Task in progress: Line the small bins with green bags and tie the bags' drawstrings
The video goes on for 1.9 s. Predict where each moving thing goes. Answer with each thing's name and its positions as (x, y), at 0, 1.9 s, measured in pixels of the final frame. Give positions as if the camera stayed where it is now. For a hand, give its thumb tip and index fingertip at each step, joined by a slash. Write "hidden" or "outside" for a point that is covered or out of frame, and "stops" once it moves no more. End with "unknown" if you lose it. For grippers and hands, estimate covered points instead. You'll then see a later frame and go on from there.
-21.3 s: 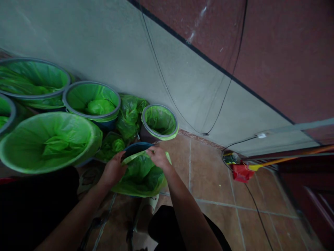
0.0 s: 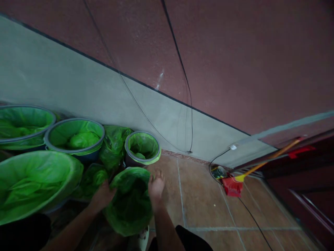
gray bin rim ring: (142, 146) (133, 192)
left hand: (114, 186)/(111, 180) (121, 174)/(121, 171)
right hand: (154, 175)/(155, 170) (160, 190)/(159, 189)

